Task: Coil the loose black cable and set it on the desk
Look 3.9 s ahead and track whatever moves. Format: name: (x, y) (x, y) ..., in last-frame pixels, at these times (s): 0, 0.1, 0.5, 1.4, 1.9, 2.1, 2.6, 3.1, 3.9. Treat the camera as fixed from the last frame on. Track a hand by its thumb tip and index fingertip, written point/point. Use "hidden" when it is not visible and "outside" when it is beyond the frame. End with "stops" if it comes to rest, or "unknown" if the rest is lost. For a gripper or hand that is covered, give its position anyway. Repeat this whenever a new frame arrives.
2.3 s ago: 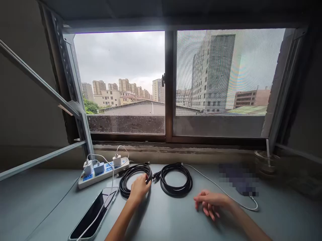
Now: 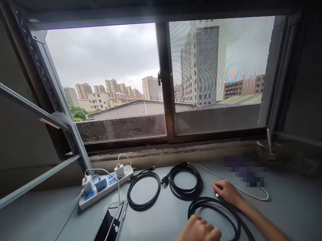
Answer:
thick black HDMI cable: (215, 218) (211, 216) (215, 210) (199, 166) (183, 162) (187, 160) (196, 162) (215, 151) (201, 163)
left hand: outside/(213, 240) outside/(210, 236) (221, 231)/(210, 236) (191, 140)/(193, 157) (188, 139)/(193, 144) (184, 135)/(187, 141) (188, 137)/(187, 148) (167, 135)/(173, 136) (147, 134)/(156, 130)
right hand: (211, 183)/(216, 195) (211, 182)/(215, 194) (213, 183)/(218, 194) (231, 128)/(220, 128) (192, 172)/(202, 177) (187, 168)/(193, 163) (197, 177)/(191, 159) (233, 141)/(230, 121) (213, 143)/(206, 135)

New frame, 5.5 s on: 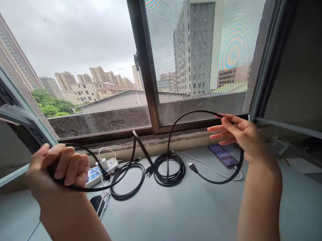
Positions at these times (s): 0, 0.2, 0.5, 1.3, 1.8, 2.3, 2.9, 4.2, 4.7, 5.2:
thick black HDMI cable: (158, 164) (160, 154) (156, 157) (164, 156) (165, 153) (181, 158) (171, 156) (187, 161) (184, 156) (180, 151)
right hand: (219, 119)/(216, 119) (248, 112)/(243, 114) (228, 111)/(222, 107) (164, 145)/(164, 130) (159, 160)/(163, 131) (178, 140)/(178, 127) (171, 159)/(167, 142) (189, 145)/(185, 133) (181, 160)/(168, 168) (175, 155)/(184, 136)

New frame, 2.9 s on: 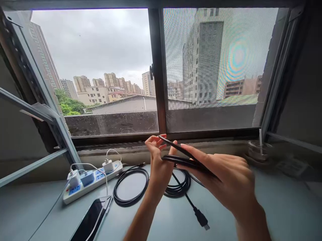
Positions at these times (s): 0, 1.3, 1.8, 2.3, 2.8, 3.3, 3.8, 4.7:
thick black HDMI cable: (184, 163) (201, 169) (196, 164) (193, 158) (180, 144) (174, 148) (175, 151) (170, 147)
left hand: (176, 143)/(162, 137) (186, 150)/(185, 169) (190, 161)/(188, 170) (188, 149)/(188, 155) (169, 138)/(171, 139) (173, 146)/(173, 144) (169, 139)/(158, 156) (148, 132)/(140, 158)
right hand: (186, 165)/(184, 148) (205, 152)/(201, 140) (197, 167)/(188, 172) (191, 162)/(203, 143) (184, 140)/(188, 130) (182, 141)/(182, 131) (182, 142)/(182, 140) (184, 143)/(182, 136)

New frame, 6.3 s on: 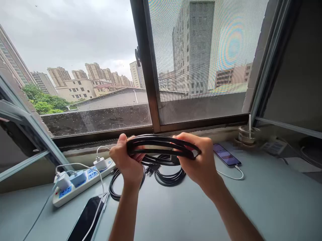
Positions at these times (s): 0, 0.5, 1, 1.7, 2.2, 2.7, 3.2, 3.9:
thick black HDMI cable: (161, 148) (168, 153) (165, 143) (159, 144) (164, 151) (171, 163) (172, 166) (171, 167)
left hand: (125, 133)/(127, 156) (128, 145)/(138, 167) (135, 133)/(138, 156) (137, 125)/(133, 145) (156, 130)/(152, 144) (163, 153)/(164, 155) (165, 159)/(163, 160) (162, 162)/(160, 158)
right hand: (173, 144)/(175, 154) (182, 130)/(178, 140) (180, 139)/(184, 150) (162, 144)/(164, 130) (169, 134)/(166, 129) (175, 152)/(170, 147) (176, 158)/(172, 152) (174, 155)/(170, 150)

